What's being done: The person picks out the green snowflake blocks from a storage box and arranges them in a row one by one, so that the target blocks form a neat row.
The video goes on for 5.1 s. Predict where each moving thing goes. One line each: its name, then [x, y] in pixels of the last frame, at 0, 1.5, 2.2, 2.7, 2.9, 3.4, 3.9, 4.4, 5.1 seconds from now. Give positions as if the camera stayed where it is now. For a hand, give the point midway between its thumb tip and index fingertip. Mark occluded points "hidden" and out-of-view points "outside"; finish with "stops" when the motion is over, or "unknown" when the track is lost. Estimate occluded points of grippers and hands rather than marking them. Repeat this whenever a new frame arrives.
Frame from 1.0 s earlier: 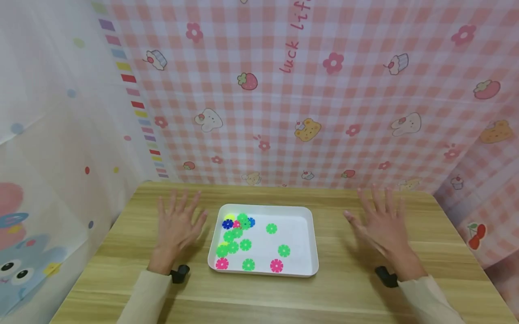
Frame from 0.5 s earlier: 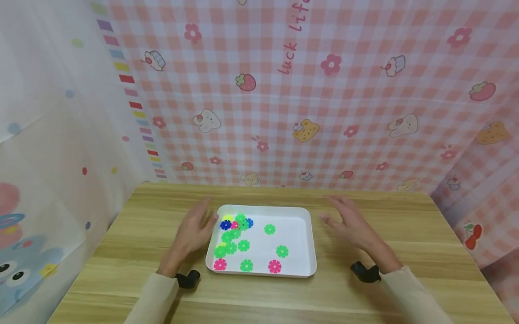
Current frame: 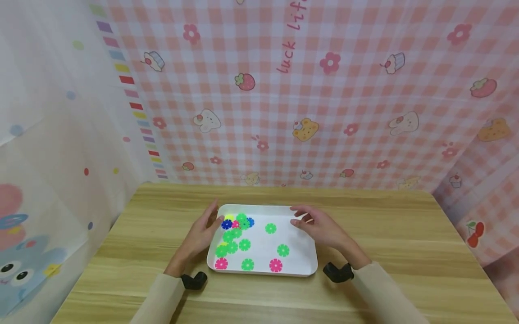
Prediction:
green snowflake block: [283, 250] [283, 250] [283, 251] [282, 250] [282, 247] [309, 216] [318, 210] stops
right hand: [288, 213] [279, 245] [279, 247] [279, 245] [280, 241] [306, 213] [315, 206] stops

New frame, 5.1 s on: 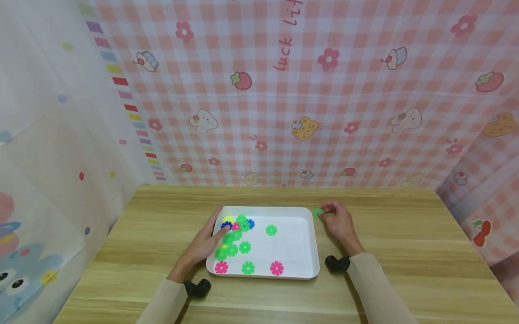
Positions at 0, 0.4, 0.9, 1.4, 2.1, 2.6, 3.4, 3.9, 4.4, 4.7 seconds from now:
green snowflake block: [271, 229] [271, 229] [271, 229] [271, 229] [271, 229] [270, 232] [270, 233] [275, 229] [301, 210] [322, 207]
right hand: [316, 208] [316, 207] [308, 200] [272, 217] [269, 226] [268, 228] [269, 229] [273, 223] [299, 205] [318, 201]

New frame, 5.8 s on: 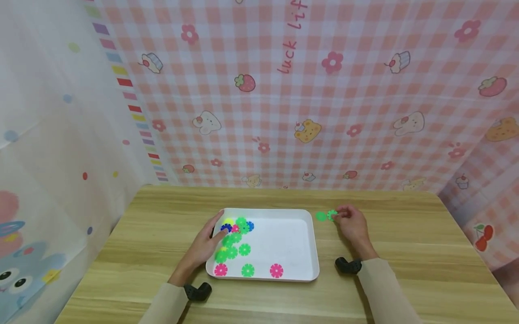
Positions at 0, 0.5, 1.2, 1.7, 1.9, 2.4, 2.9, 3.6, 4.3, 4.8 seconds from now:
green snowflake block: [247, 270] [247, 270] [247, 270] [247, 270] [247, 270] [247, 270] [248, 269] [251, 265] [273, 237] [318, 212]
right hand: [330, 211] [330, 211] [298, 206] [256, 235] [249, 247] [245, 261] [246, 264] [250, 260] [271, 231] [315, 206]

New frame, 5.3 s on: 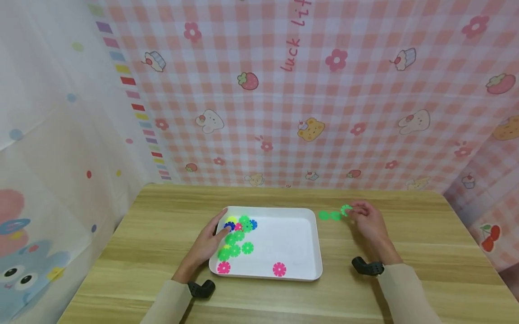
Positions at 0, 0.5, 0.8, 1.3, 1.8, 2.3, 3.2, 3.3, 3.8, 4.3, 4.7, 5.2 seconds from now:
green snowflake block: [247, 248] [247, 248] [247, 248] [247, 248] [247, 248] [247, 248] [247, 248] [247, 248] [247, 248] [249, 248] [251, 248] [264, 231]
right hand: [343, 205] [345, 210] [345, 211] [344, 211] [341, 209] [302, 198] [246, 240] [245, 242] [246, 244] [248, 244] [249, 242] [262, 225]

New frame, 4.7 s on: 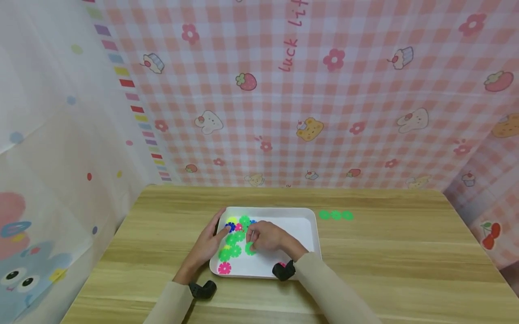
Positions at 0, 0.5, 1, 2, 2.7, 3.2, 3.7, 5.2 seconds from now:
green snowflake block: [251, 248] [265, 231] [290, 213] [353, 209] [359, 213] stops
right hand: [249, 242] [263, 225] [287, 208] [348, 203] [355, 208] [355, 209] [355, 208] [251, 235]

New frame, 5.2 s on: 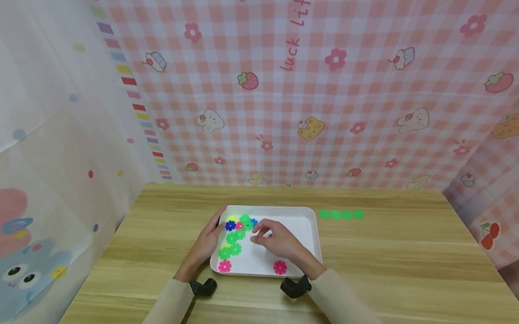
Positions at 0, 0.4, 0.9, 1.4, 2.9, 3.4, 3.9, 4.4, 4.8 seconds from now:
green snowflake block: [235, 249] [235, 249] [235, 249] [235, 248] [246, 242] [264, 235] [288, 223] [324, 214] [359, 210]
right hand: [251, 233] [237, 245] [236, 246] [236, 246] [246, 236] [263, 228] [286, 218] [322, 208] [355, 204]

